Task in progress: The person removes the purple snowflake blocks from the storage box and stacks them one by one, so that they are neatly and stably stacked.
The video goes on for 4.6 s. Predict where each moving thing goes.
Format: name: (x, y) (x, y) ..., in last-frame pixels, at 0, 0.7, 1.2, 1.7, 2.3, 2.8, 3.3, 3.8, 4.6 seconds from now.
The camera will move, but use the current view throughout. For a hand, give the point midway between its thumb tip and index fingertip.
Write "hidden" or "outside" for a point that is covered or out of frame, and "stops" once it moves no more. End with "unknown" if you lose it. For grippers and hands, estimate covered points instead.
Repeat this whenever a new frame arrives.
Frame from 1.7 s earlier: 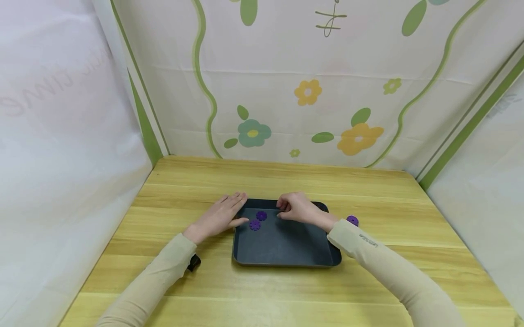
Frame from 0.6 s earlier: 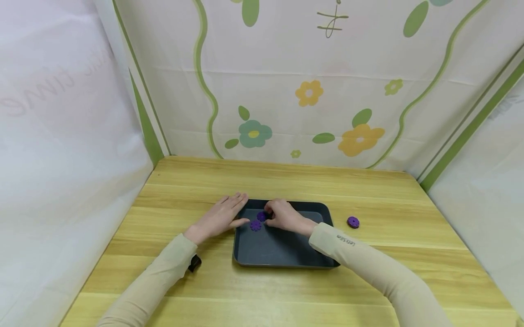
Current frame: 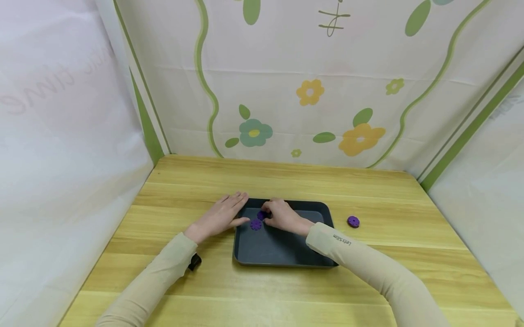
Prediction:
purple snowflake block: (262, 215) (262, 217) (264, 219) (265, 220) (279, 219) (291, 217) (305, 215) (320, 210) (340, 208)
right hand: (262, 218) (263, 219) (264, 220) (266, 222) (280, 221) (292, 220) (307, 217) (323, 214) (344, 211)

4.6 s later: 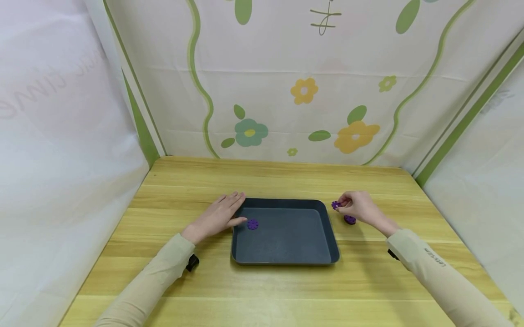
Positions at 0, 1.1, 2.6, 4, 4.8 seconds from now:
purple snowflake block: (336, 205) (349, 215) (349, 216) hidden (350, 217)
right hand: (340, 208) (353, 219) (354, 218) (321, 212) (293, 215)

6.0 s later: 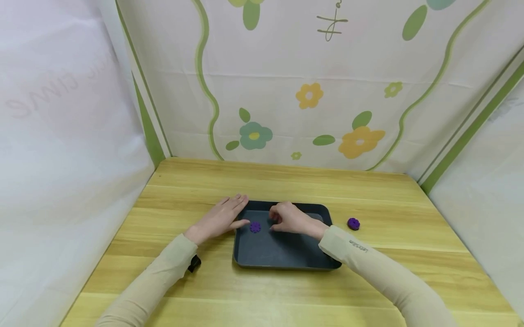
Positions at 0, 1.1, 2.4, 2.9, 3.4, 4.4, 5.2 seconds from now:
purple snowflake block: (255, 227) (255, 226) (254, 228) (254, 229) (254, 228) (257, 228) (276, 223)
right hand: (270, 226) (256, 228) (257, 229) (256, 229) (255, 230) (258, 230) (278, 225)

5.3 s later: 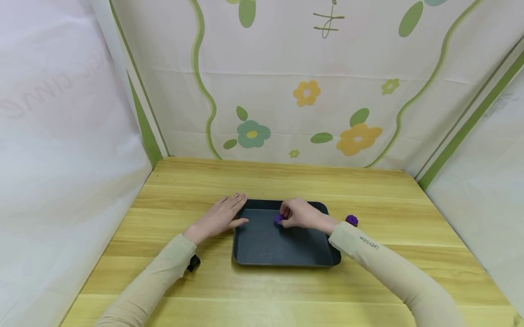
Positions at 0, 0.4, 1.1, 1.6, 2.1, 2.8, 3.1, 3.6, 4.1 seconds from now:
purple snowflake block: (279, 220) (293, 215) (317, 207) (331, 208) (345, 212) (352, 216) (351, 217) (351, 218) hidden
right hand: (280, 222) (295, 219) (321, 212) (336, 212) (349, 215) (357, 220) stops

